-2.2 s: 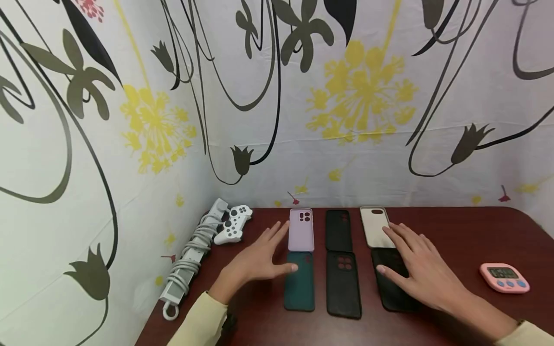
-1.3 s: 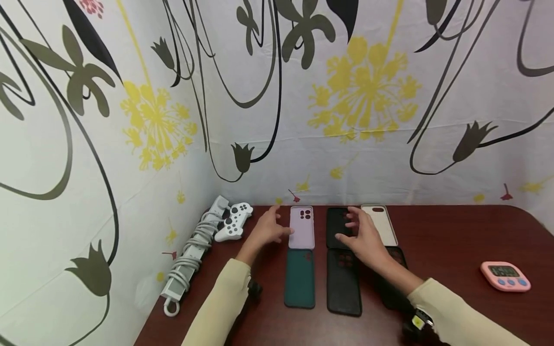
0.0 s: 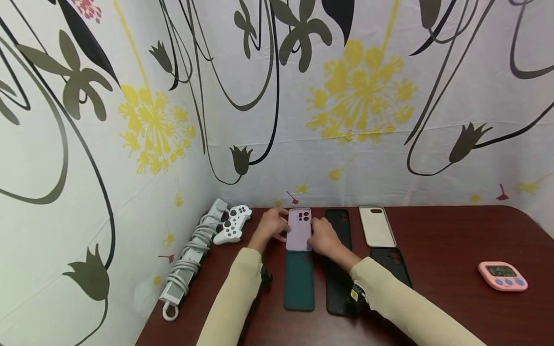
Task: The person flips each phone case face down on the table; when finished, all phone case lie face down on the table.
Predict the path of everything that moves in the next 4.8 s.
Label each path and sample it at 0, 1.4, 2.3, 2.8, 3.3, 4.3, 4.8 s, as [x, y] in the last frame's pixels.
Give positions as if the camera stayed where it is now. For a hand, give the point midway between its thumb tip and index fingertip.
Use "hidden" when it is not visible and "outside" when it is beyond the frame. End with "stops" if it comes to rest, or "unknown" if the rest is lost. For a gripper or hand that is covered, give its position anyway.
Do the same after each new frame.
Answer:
left hand: [295, 221] [293, 218] [293, 220] [299, 217] [305, 216] [314, 222] [309, 223]
right hand: [316, 234] [315, 231] [308, 225] [306, 222] [306, 222] [312, 215] [316, 217]

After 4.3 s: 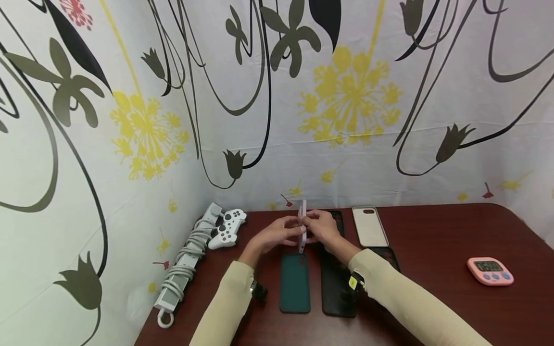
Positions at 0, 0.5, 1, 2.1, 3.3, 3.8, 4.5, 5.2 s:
left hand: [308, 223] [303, 225] [294, 227] [289, 223] [287, 225] [313, 214] [328, 224] [324, 223]
right hand: [306, 216] [310, 218] [309, 220] [309, 229] [313, 223] [339, 217] [349, 225] [347, 224]

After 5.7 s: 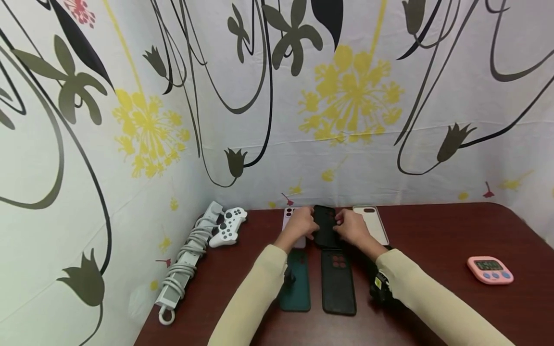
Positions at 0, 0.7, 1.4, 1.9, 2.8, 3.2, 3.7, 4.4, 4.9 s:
small black phone case: [325, 227] [322, 225] [328, 223] [330, 224] [338, 222] [338, 221] [337, 217] [334, 219] [331, 222]
left hand: [321, 219] [321, 217] [329, 213] [333, 216] [341, 221] [342, 219] [337, 217] [330, 218] [328, 219]
right hand: [340, 224] [332, 220] [332, 216] [335, 215] [341, 212] [344, 211] [347, 206] [347, 211] [343, 219]

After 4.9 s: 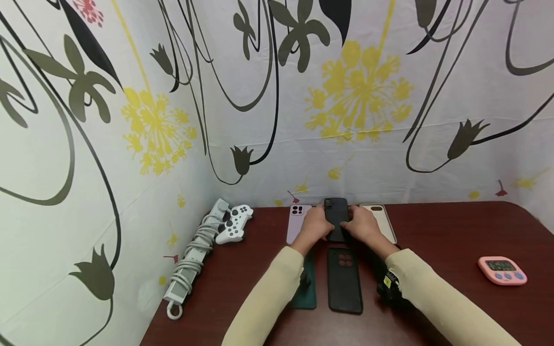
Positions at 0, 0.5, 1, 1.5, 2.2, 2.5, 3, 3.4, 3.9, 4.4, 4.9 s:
left hand: [334, 217] [334, 222] [335, 227] [334, 225] [353, 212] [367, 212] [375, 225] [371, 231] [371, 227] unknown
right hand: [350, 217] [349, 221] [348, 220] [348, 222] [375, 214] [394, 211] [397, 218] [394, 220] [393, 220] [392, 219] [384, 213]

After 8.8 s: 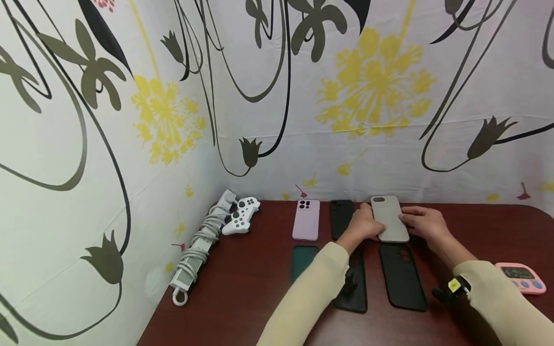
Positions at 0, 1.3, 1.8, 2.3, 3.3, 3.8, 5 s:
right hand: [405, 211] [403, 215] [403, 216] [405, 216] [406, 229] [414, 247] [421, 260]

